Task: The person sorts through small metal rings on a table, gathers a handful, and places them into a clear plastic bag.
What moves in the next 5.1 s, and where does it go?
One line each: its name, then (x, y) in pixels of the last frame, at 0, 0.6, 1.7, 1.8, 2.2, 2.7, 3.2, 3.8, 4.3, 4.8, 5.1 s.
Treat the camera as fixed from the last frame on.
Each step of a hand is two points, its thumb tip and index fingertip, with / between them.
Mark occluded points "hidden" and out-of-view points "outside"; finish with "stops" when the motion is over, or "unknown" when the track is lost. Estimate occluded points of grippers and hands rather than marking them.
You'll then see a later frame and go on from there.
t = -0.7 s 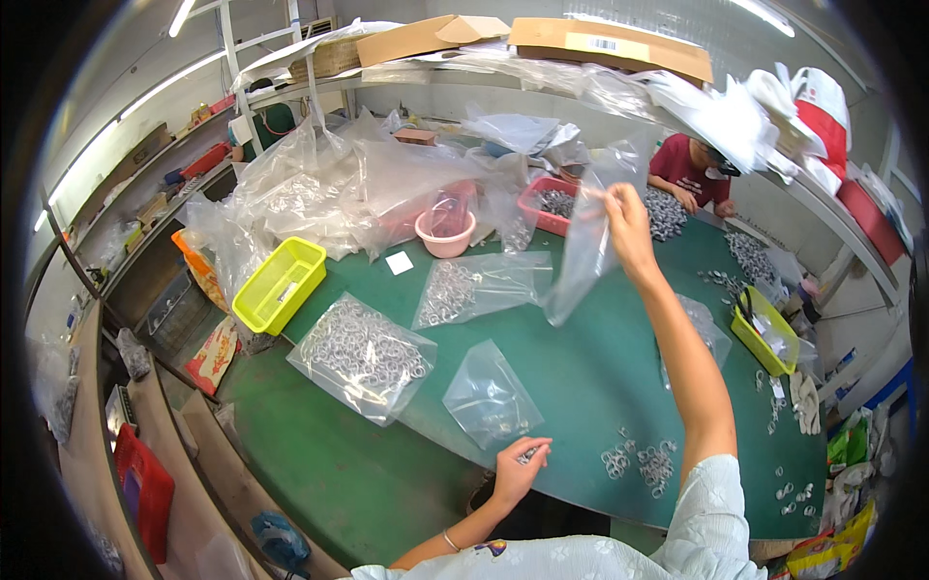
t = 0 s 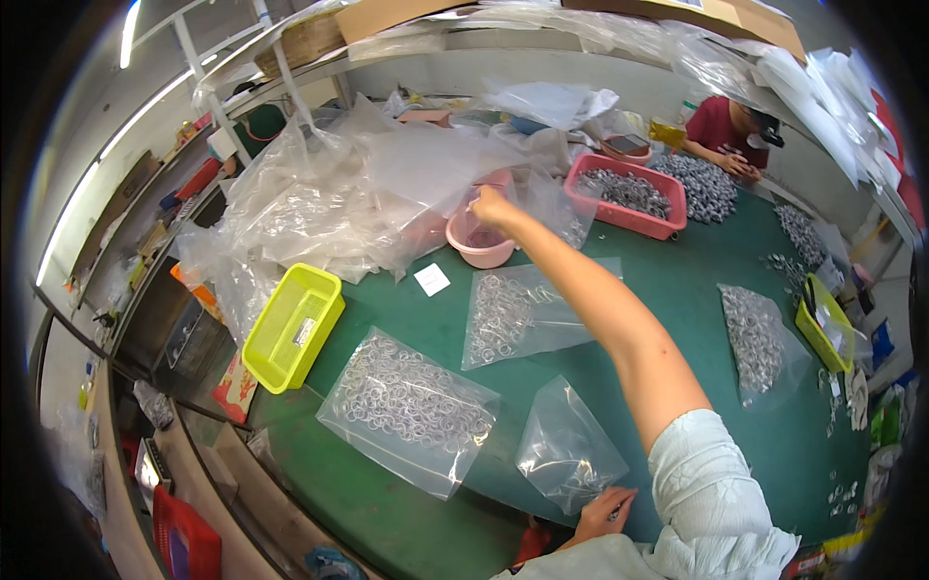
large empty clear plastic bag: (428, 167) (469, 189) stops
small clear plastic bag: (568, 447) (568, 447) (568, 447) (568, 447) (568, 447) (568, 447) (573, 425) (626, 438) (623, 451) stops
small handful of metal rings: (615, 509) (622, 511) (590, 469) (591, 467) (619, 492) (614, 497) (600, 497) (618, 438) (638, 422) stops
handful of metal rings: (742, 495) (742, 495) (756, 475) (759, 473) (668, 473) hidden hidden hidden hidden hidden hidden
cluster of loose metal rings: (725, 498) (725, 498) (725, 498) (725, 498) (725, 498) (725, 498) (725, 498) (725, 498) (725, 498) (711, 494) (704, 497)
left hand: (633, 501)/(634, 493) (640, 505)/(646, 500) (589, 451)/(571, 432) (586, 448)/(574, 430) (609, 467)/(618, 458) (593, 470)/(610, 454) (580, 478)/(590, 468) (607, 429)/(596, 400) (615, 492)/(617, 472) (662, 541)/(671, 543) (671, 528)/(684, 543)
right hand: (484, 192)/(484, 186) (739, 511)/(765, 471) (749, 466)/(751, 465) (764, 452)/(763, 452) (680, 446)/(677, 447) (623, 492)/(622, 478) (611, 438)/(609, 427) (641, 468)/(645, 471) (684, 490)/(689, 474) (702, 506)/(719, 477) (681, 514)/(694, 483)

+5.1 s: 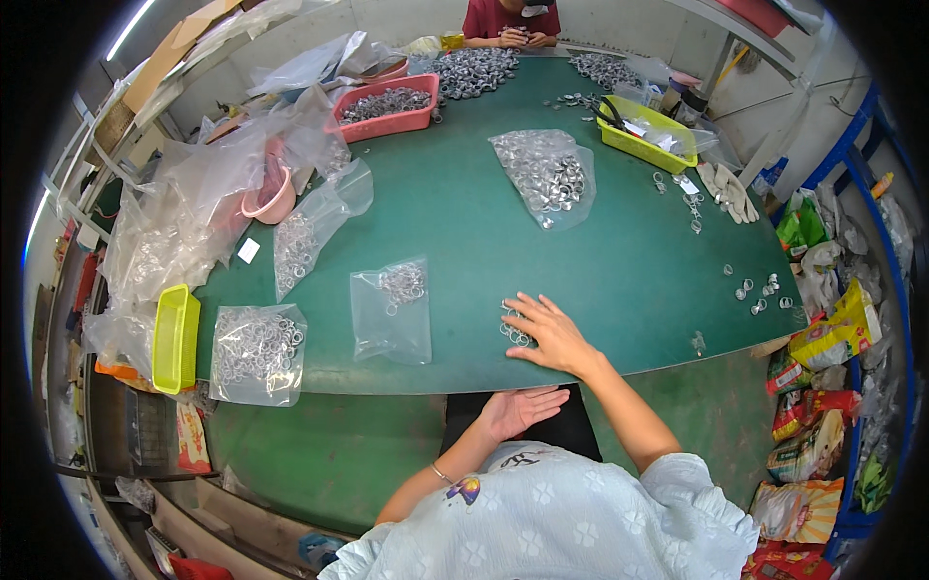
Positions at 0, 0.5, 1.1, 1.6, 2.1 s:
cluster of loose metal rings: (515, 326) (520, 344) (481, 388) (449, 423) (382, 321)
left hand: (523, 375)/(556, 385) (515, 367)/(559, 380) (519, 380)/(554, 389) (449, 400)/(465, 395) (369, 309)/(370, 293)
right hand: (513, 354)/(509, 320) (516, 367)/(510, 322) (516, 436)/(509, 421) (520, 395)/(516, 388) (422, 335)/(418, 322)

